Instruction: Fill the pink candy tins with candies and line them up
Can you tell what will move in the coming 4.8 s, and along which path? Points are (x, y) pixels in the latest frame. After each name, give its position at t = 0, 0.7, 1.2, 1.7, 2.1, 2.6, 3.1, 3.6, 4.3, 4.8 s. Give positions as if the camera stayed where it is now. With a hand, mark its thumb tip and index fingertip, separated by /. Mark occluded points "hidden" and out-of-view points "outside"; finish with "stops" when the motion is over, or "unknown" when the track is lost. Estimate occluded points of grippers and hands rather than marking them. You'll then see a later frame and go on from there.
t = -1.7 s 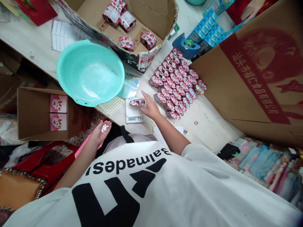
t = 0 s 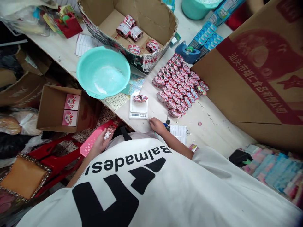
pink oval candy tin: (140, 98) (140, 98) (140, 98) (139, 98) (138, 98) (137, 98) (152, 86) (154, 86) stops
handful of white candies: (107, 135) (114, 124) (123, 120) (124, 106) (124, 106) (120, 110) (124, 103) (131, 91) (140, 75) (144, 73)
left hand: (106, 130)/(109, 128) (113, 119)/(117, 117) (123, 113)/(126, 112) (123, 99)/(128, 99) (124, 99)/(129, 99) (119, 106)/(124, 104) (127, 98)/(131, 100) (136, 88)/(139, 91) (143, 71)/(145, 74) (146, 70)/(150, 72)
right hand: (151, 123)/(148, 120) (147, 119)/(143, 117) (127, 115)/(124, 113) (129, 104)/(127, 104) (128, 104)/(127, 104) (139, 99)/(136, 95) (151, 87)/(153, 83) (162, 77)/(163, 73) (175, 61)/(177, 58) (179, 57)/(177, 56)

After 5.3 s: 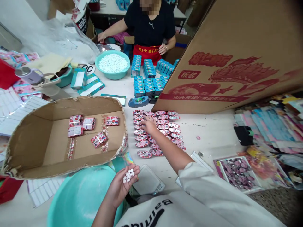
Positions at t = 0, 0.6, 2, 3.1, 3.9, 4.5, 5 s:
handful of white candies: (129, 175) (127, 177) (128, 195) (137, 203) (128, 189) (135, 182) (134, 178)
left hand: (129, 167)/(134, 165) (127, 169)/(132, 166) (128, 186)/(133, 182) (137, 195)/(135, 187) (128, 183)/(129, 175) (135, 175)/(137, 172) (134, 170)/(137, 168)
right hand: (140, 126)/(139, 123) (141, 129)/(138, 126) (143, 157)/(141, 145) (153, 118)/(150, 111) (148, 150)/(144, 149) (154, 117)/(150, 111) (154, 120)/(151, 114)

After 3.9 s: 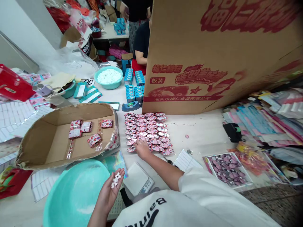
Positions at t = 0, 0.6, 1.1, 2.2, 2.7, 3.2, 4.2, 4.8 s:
handful of white candies: (116, 180) (122, 175) (122, 170) (119, 173) (121, 177) (121, 177) (134, 189) hidden
left hand: (116, 174)/(118, 169) (123, 168)/(126, 166) (122, 164)/(126, 162) (119, 166)/(123, 164) (120, 169)/(124, 167) (121, 170)/(125, 167) (134, 182)/(137, 175) (185, 195)/(186, 188)
right hand: (137, 147)/(134, 147) (142, 118)/(139, 113) (142, 120)/(140, 115) (142, 129)/(141, 124) (143, 139)/(140, 136) (143, 139)/(141, 136) (160, 173)/(157, 172) (179, 184)/(175, 189)

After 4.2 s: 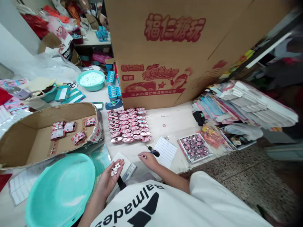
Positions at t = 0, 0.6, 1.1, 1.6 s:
left hand: (116, 163)/(119, 159) (156, 164)/(158, 160) (163, 174)/(169, 172) (193, 198)/(198, 196)
right hand: (139, 155)/(137, 155) (153, 160)/(149, 163) (158, 161)/(154, 159) (180, 175)/(181, 175)

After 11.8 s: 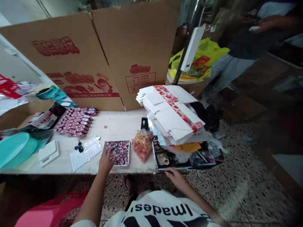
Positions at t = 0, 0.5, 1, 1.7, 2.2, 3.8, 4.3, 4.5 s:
white label sheet with holographic back: (86, 154) (86, 154) (86, 154) (86, 154) (83, 153) (92, 137) (111, 129) (109, 125)
left hand: (114, 157)/(111, 149) (116, 155)/(116, 150) (99, 151)/(99, 146) (98, 149)/(98, 142) (100, 154)/(100, 148) (89, 125)/(97, 123) (106, 128)/(102, 124) unknown
right hand: (165, 172)/(162, 171) (141, 162)/(140, 160) (135, 151)/(133, 152) (135, 159)/(134, 159) (132, 160)/(132, 160) (110, 132)/(113, 133) (120, 130)/(126, 124) (119, 129)/(126, 121)

